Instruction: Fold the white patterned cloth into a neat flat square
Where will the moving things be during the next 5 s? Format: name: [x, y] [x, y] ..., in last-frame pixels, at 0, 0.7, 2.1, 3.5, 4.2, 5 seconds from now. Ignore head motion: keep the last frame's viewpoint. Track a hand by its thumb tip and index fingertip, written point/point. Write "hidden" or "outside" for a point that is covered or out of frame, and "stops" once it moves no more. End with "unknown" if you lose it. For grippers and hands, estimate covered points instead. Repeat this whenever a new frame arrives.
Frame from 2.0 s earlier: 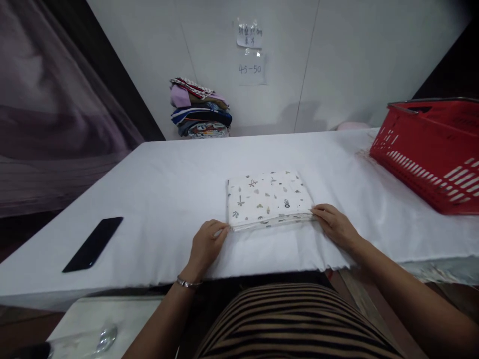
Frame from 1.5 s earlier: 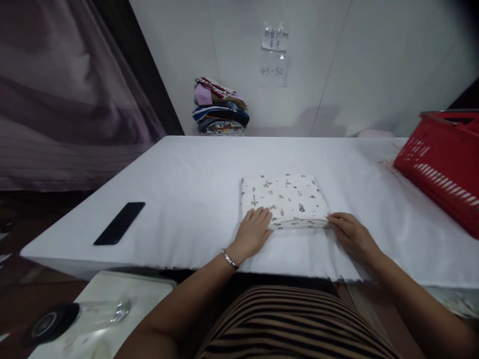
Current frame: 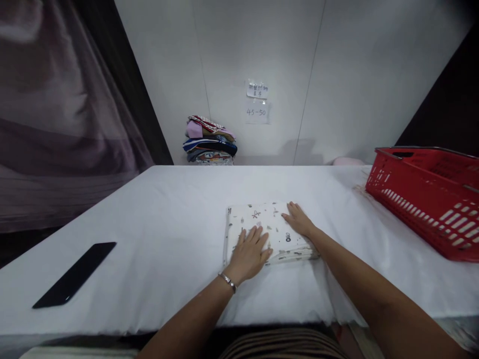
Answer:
white patterned cloth: [269, 232] [267, 233] [251, 229] [252, 231] [255, 226] [256, 228]
left hand: [270, 250]/[269, 235] [238, 223]/[228, 221] [224, 213]/[217, 212] [225, 214]/[218, 212] [295, 253]/[291, 245] [300, 260]/[296, 250]
right hand: [283, 215]/[286, 205] [293, 208]/[295, 215] [289, 206]/[281, 206] [294, 209]/[286, 208] [294, 209]/[286, 204] [296, 211]/[290, 204]

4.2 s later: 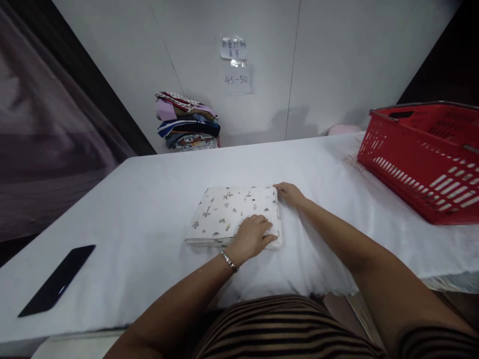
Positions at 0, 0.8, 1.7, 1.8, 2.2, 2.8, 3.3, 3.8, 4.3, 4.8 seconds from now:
left hand: [275, 239]/[272, 231] [280, 246]/[277, 235] [275, 240]/[273, 242] [275, 238]/[272, 242] [275, 239]/[276, 239] [272, 242]/[275, 239] [261, 244]/[264, 238] [239, 239]/[246, 234] [197, 237]/[202, 229] [190, 242]/[196, 234]
right hand: [278, 191]/[271, 187] [280, 193]/[275, 186] [282, 233]/[287, 241] [284, 234]/[288, 242] [278, 237]/[285, 244] [279, 229]/[280, 240] [275, 237]/[279, 245] [277, 234]/[282, 242] [271, 238]/[276, 248] [270, 240]/[279, 252]

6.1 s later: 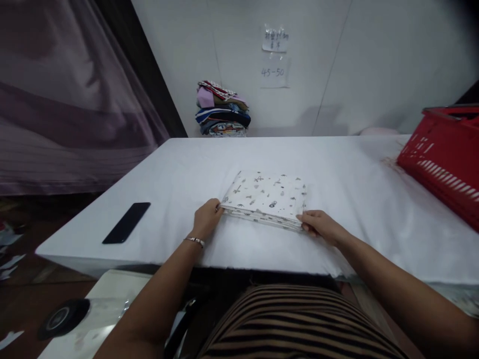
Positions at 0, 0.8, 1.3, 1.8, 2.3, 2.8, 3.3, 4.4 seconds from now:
left hand: [223, 206]/[220, 210] [222, 209]/[222, 208] [253, 200]/[253, 192] [255, 195]/[250, 185] [255, 202]/[253, 190] [261, 201]/[257, 188] [252, 186]/[246, 180] [250, 200]/[249, 191]
right hand: [297, 217]/[306, 226] [301, 220]/[308, 227] [280, 216]/[277, 199] [278, 228]/[276, 207] [267, 238]/[260, 212] [279, 194]/[283, 177] [293, 189]/[300, 180] [279, 207]/[275, 196]

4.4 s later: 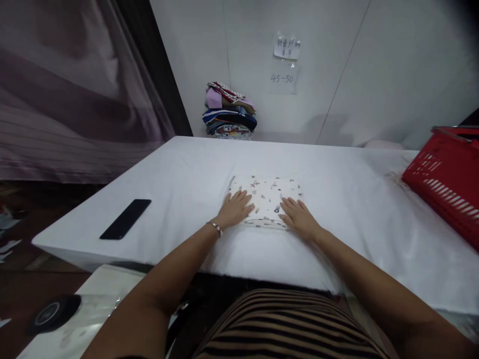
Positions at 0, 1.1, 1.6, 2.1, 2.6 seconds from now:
left hand: [252, 206]/[251, 196] [265, 220]/[265, 218] [255, 216]/[264, 218] [255, 221]/[266, 219] [258, 214]/[261, 208]
right hand: [281, 215]/[278, 204] [280, 219]/[275, 222] [286, 219]/[278, 219] [286, 225]/[277, 224] [282, 232]/[272, 219]

